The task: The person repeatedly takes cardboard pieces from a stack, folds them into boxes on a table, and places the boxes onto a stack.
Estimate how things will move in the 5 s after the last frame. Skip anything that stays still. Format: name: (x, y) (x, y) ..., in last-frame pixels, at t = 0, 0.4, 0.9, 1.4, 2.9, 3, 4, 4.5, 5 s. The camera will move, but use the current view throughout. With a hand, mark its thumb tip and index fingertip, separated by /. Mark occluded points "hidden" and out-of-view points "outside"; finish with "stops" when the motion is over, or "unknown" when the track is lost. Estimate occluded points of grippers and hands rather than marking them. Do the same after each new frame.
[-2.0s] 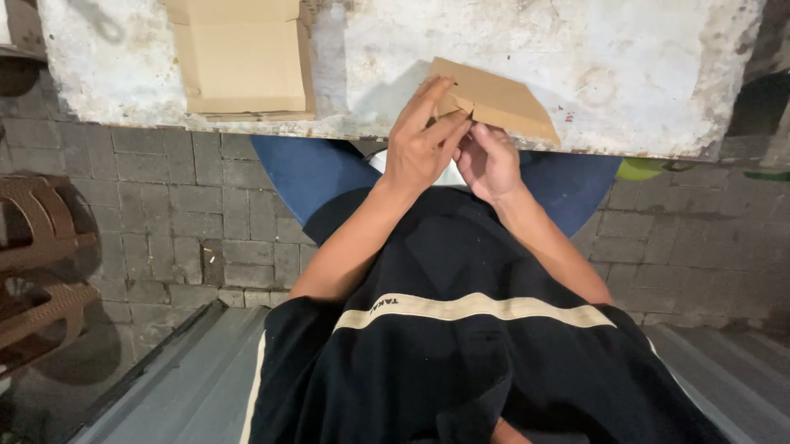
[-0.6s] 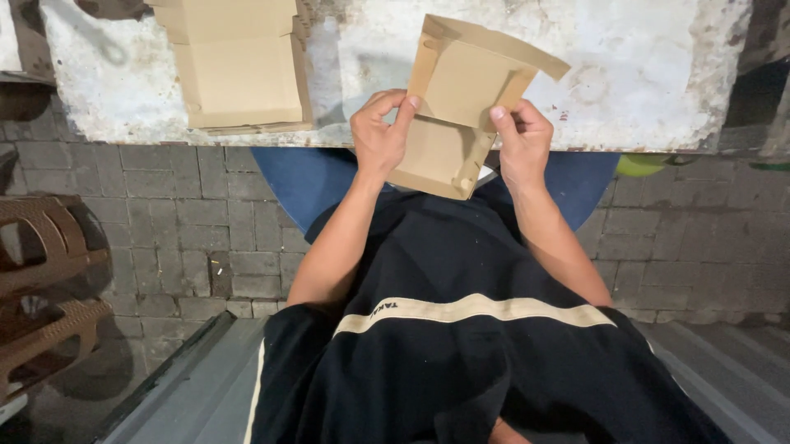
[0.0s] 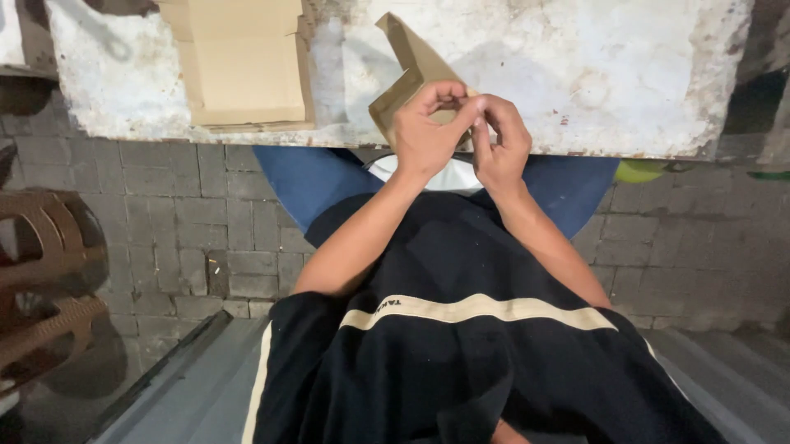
brown cardboard box: (417, 81) (430, 94) (421, 92) (422, 92) (412, 104) (414, 103) (454, 126) (483, 131) (490, 128)
left hand: (476, 101)/(468, 93) (443, 103)/(448, 106) (460, 115)/(462, 118) (459, 116)/(462, 115) (454, 122)/(453, 122) (450, 126)/(446, 124) (395, 95)/(398, 87) (443, 122)/(446, 108) (444, 120)/(438, 102)
right hand: (482, 117)/(475, 102) (481, 114)/(483, 108) (474, 114)/(478, 112) (470, 119)/(475, 112) (465, 125)/(462, 118) (458, 129)/(463, 120) (515, 85)/(513, 75) (452, 127)/(452, 114) (460, 124)/(465, 122)

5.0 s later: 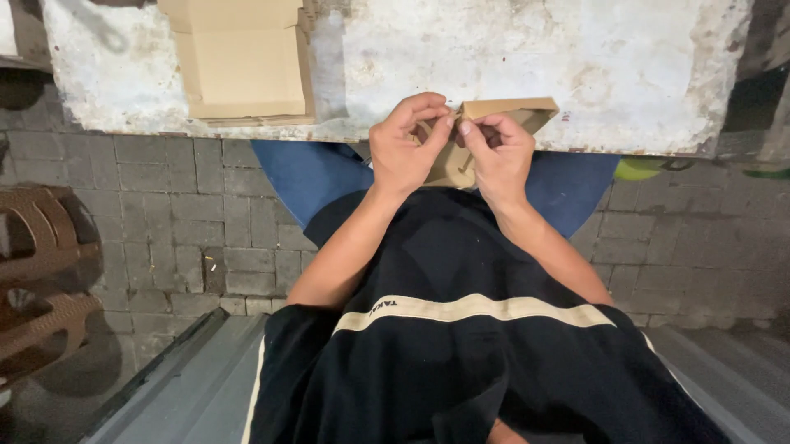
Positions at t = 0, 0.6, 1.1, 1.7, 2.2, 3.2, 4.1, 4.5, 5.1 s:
brown cardboard box: (494, 126) (496, 125) (498, 125) (495, 120) (492, 124) (465, 106) (429, 120) (436, 100) (432, 96)
left hand: (448, 118)/(443, 99) (455, 122)/(449, 99) (462, 126)/(460, 108) (463, 126)/(458, 113) (456, 125)/(442, 101) (462, 137)/(464, 126) (381, 127)/(383, 105) (405, 136)/(404, 118) (433, 149)/(417, 133)
right hand: (464, 122)/(468, 120) (466, 122)/(476, 124) (470, 127)/(480, 132) (471, 126)/(480, 130) (477, 132)/(477, 137) (471, 133)/(462, 125) (468, 137)/(476, 107) (449, 127)/(479, 92) (439, 151)/(441, 107)

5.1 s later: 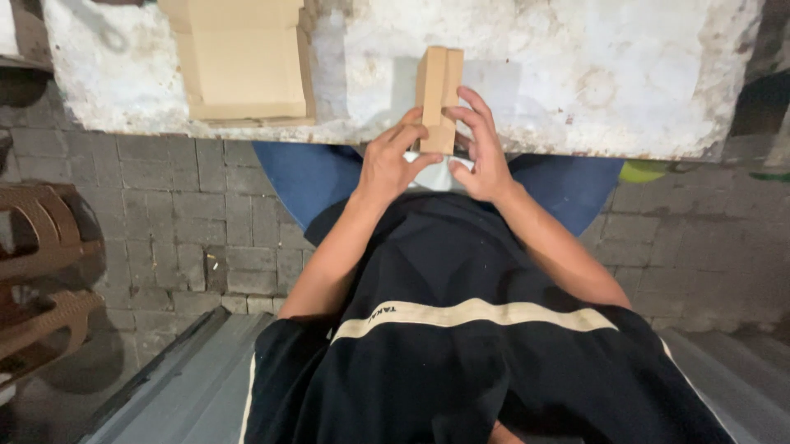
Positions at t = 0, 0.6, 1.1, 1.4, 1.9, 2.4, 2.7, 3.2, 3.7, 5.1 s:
brown cardboard box: (439, 99) outside hidden hidden hidden hidden hidden hidden hidden hidden
brown cardboard box blank: (244, 47) (244, 47) (244, 47) (244, 47) (244, 47) (234, 24) (245, 19) (240, 30) outside (471, 49)
left hand: (440, 152)/(424, 136) outside unknown
right hand: (446, 155)/(449, 110) (485, 82)/(507, 49) (487, 89)/(499, 66) (491, 88)/(499, 68) (486, 86)/(487, 70) (485, 85)/(483, 72) (489, 89)/(487, 74) (486, 91)/(484, 78) (596, 54)/(565, 44) (505, 128)/(513, 93)

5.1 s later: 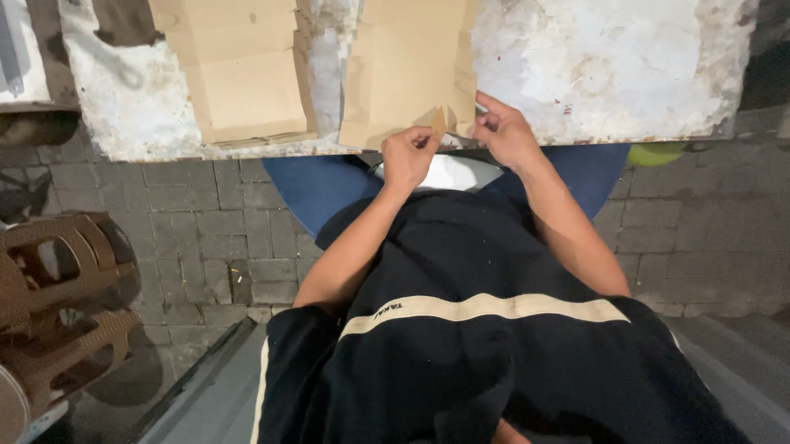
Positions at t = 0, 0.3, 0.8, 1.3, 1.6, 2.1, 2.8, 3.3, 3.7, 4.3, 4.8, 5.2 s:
brown cardboard box blank: (410, 55) (399, 67) (393, 71) (390, 75) (383, 73) (393, 70) (420, 65) (419, 62) (440, 57) (435, 63) (451, 66) (426, 86)
left hand: (434, 136)/(435, 133) (440, 128)/(442, 134) (444, 131)/(442, 124) (446, 133)/(443, 130) (443, 135)/(436, 125) (436, 128)/(439, 127) (392, 117)/(383, 120) (387, 119)/(388, 107) (419, 132)/(409, 111) (423, 135)/(416, 121) (424, 136)/(421, 127) (369, 144)/(366, 141)
right hand: (469, 125)/(473, 90) (450, 122)/(454, 86) (450, 123)/(454, 87) (447, 126)/(451, 90) (447, 126)/(448, 101) (437, 136)/(446, 127) (509, 97)/(508, 88) (430, 137)/(441, 142) (436, 131)/(439, 125) (432, 135)/(435, 123) (433, 151)/(423, 122) (467, 131)/(470, 119)

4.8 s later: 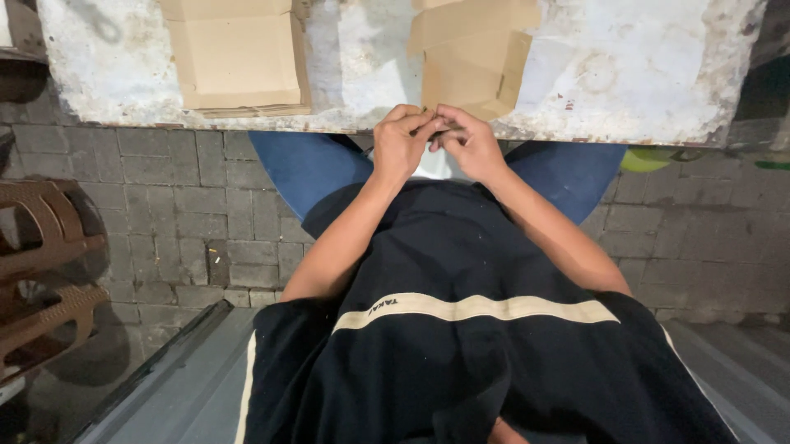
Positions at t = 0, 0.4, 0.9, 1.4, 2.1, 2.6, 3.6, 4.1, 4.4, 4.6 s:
brown cardboard box blank: (475, 49) (444, 70) (441, 56) (417, 83) (408, 114) (405, 103) (473, 57) (504, 72) (532, 102) (525, 110)
left hand: (435, 123)/(433, 113) (376, 128)/(373, 124) (481, 65)/(463, 90) (452, 96)/(459, 98) (466, 117)/(463, 109) (450, 102)/(448, 103) (429, 93)/(408, 59) (470, 124)/(481, 111) (481, 119)/(473, 111) (467, 105)/(467, 104)
right hand: (442, 140)/(435, 108) (480, 122)/(484, 109) (479, 118)/(482, 81) (480, 107)/(480, 114) (469, 107)/(467, 112) (457, 116)/(469, 89) (520, 85)/(526, 99) (503, 100)/(513, 88) (493, 98)/(493, 103) (501, 104)/(492, 92)

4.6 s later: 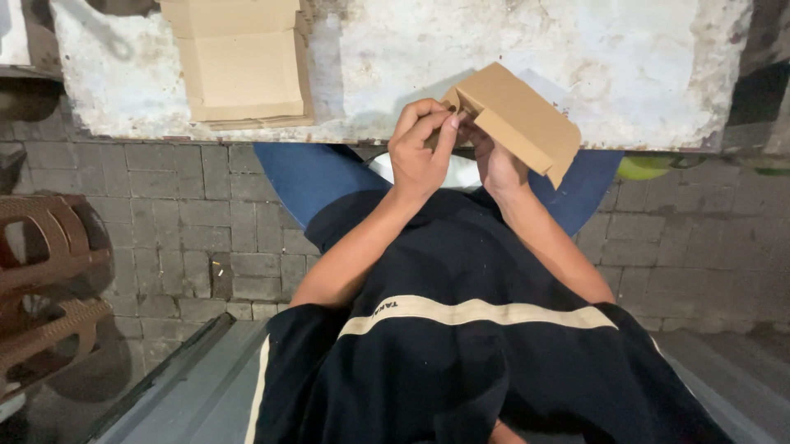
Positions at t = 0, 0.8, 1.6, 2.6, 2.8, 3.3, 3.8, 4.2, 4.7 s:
brown cardboard box blank: (512, 121) (508, 132) (455, 103) (459, 83) (436, 74) (428, 77) (410, 86) (407, 116) (411, 98)
left hand: (455, 117)/(455, 116) (460, 122)/(460, 120) (411, 111)/(406, 109) (424, 94)/(386, 59) (479, 116)/(460, 100) (441, 111)/(444, 113) (457, 115)/(456, 116) (453, 120)/(455, 126) (455, 123)/(453, 133)
right hand: (490, 115)/(481, 105) (472, 125)/(464, 122) (485, 130)/(484, 130) (523, 95)/(541, 87) (484, 106)/(487, 105) (470, 114)/(471, 114) (467, 111)/(470, 113) (470, 112)/(471, 112) (456, 121)/(462, 115)

